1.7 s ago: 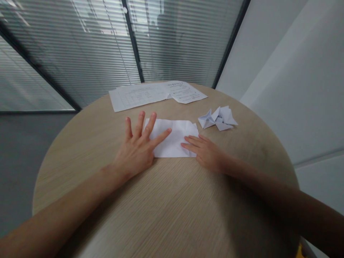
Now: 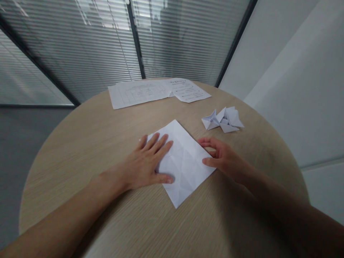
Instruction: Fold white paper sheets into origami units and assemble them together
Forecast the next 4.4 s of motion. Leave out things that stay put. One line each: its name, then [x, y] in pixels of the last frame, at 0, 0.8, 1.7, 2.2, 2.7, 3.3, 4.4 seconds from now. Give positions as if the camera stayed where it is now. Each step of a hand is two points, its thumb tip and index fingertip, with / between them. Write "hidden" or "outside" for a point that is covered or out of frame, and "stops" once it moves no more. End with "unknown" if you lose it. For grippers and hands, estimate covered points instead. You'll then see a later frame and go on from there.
creased white origami paper: [176, 157] [173, 126] [180, 154] [179, 150] [181, 152] [182, 150] [184, 147]
left hand: [174, 182]/[171, 143] [157, 136]/[165, 132] [175, 192]/[179, 151] [172, 201]/[181, 152] [164, 159]/[173, 156] [168, 157]/[176, 137] [172, 162]/[166, 126]
right hand: [202, 162]/[197, 145] [205, 147]/[201, 129] [191, 179]/[187, 148] [188, 174]/[186, 166] [205, 196]/[188, 156] [195, 153]/[197, 127] [194, 164]/[197, 127]

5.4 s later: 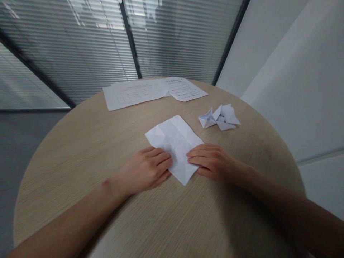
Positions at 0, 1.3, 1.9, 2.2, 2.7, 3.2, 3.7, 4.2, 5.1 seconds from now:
creased white origami paper: [177, 145] [174, 134] [177, 150] [175, 149] [172, 144] [170, 146] [174, 149] [174, 151] [176, 151]
left hand: [172, 168]/[172, 166] [156, 138]/[151, 124] [176, 181]/[181, 158] [175, 176]/[178, 160] [167, 160]/[177, 152] [171, 183]/[180, 161] [149, 165]/[169, 155] [165, 157]/[165, 158] [177, 171]/[171, 160]
right hand: [193, 166]/[188, 166] [202, 140]/[207, 118] [198, 178]/[188, 150] [198, 182]/[190, 160] [193, 153]/[188, 148] [188, 163]/[181, 159] [177, 166]/[183, 155] [178, 169]/[184, 157] [184, 155]/[184, 136]

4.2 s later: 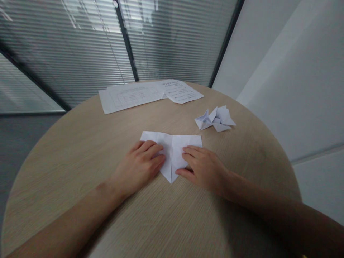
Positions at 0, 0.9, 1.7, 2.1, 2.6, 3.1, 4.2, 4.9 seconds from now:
creased white origami paper: [171, 154] [173, 154] [175, 155] [175, 155] [176, 155] [175, 148] [174, 144] [176, 148]
left hand: [162, 161]/[162, 162] [175, 174]/[168, 163] [167, 162]/[160, 160] [159, 156]/[146, 158] [162, 154]/[161, 135] [149, 150]/[152, 153] [161, 158]/[170, 157] [167, 158]/[171, 147]
right hand: [176, 172]/[182, 160] [181, 158]/[181, 139] [195, 158]/[197, 159] [195, 151]/[193, 139] [197, 146]/[191, 135] [205, 155]/[200, 160] [187, 159]/[174, 158] [196, 150]/[191, 153]

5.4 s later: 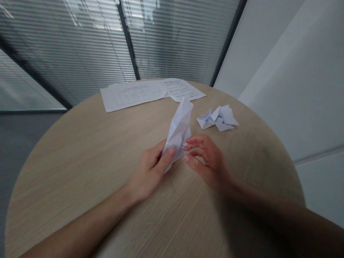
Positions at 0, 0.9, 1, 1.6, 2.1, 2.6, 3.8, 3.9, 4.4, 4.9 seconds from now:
creased white origami paper: [178, 136] [186, 150] [184, 151] [182, 160] [180, 163] [182, 163] [180, 160] [180, 161] [180, 161] [183, 157]
left hand: [176, 148]/[180, 155] [165, 156]/[164, 157] [161, 154]/[163, 153] [166, 161]/[167, 164] [167, 167]/[177, 172] [171, 170]/[182, 164] [167, 156]/[171, 146] [167, 156]/[173, 150] [168, 156]/[169, 144] [161, 154]/[169, 158]
right hand: [184, 158]/[187, 145] [197, 151]/[197, 139] [196, 151]/[194, 142] [202, 163]/[190, 163] [189, 169]/[183, 172] [198, 177]/[190, 177] [193, 151]/[186, 144] [192, 151]/[187, 142] [192, 156]/[187, 149] [200, 153]/[197, 163]

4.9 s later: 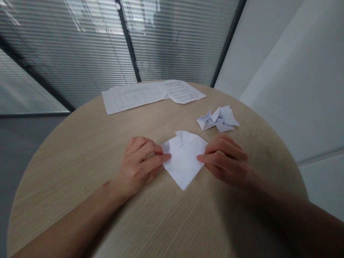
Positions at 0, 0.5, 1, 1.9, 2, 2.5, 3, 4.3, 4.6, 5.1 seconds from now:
creased white origami paper: [183, 158] [179, 160] [178, 160] [178, 159] [178, 159] [179, 162] [177, 167] [183, 156] stops
left hand: [161, 155]/[169, 159] [176, 168]/[177, 158] [176, 161]/[169, 155] [169, 157]/[169, 145] [168, 158]/[167, 140] [165, 156]/[162, 161] [158, 163]/[165, 166] [166, 153]/[163, 155] [170, 156]/[170, 155] [180, 169]/[174, 157]
right hand: [200, 154]/[197, 164] [196, 163]/[188, 166] [188, 160]/[176, 151] [189, 158]/[185, 144] [189, 158]/[186, 140] [181, 163]/[184, 152] [188, 167]/[184, 171] [181, 159]/[182, 152] [179, 168]/[177, 155] [177, 173]/[178, 148]

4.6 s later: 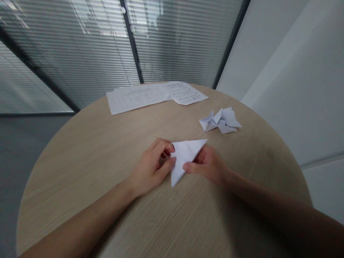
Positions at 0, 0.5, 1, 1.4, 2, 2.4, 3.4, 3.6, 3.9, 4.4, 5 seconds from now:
creased white origami paper: [184, 157] [184, 157] [184, 157] [181, 162] [180, 165] [180, 170] [181, 155] [180, 158] [181, 157] [181, 163] [183, 165]
left hand: [172, 157]/[173, 156] [182, 170]/[177, 157] [178, 161]/[173, 169] [170, 157]/[168, 159] [172, 167]/[173, 169] [173, 160]/[167, 162] [170, 160]/[174, 163] [172, 165]/[175, 169] [173, 162]/[178, 153] [171, 167]/[176, 168] [181, 173]/[179, 160]
right hand: [181, 168]/[180, 155] [180, 173]/[181, 148] [186, 162]/[185, 148] [191, 163]/[184, 147] [193, 164]/[192, 167] [186, 161]/[190, 160] [194, 156]/[193, 165] [195, 161]/[189, 166] [190, 157]/[184, 145] [191, 163]/[186, 164] [185, 169]/[184, 166]

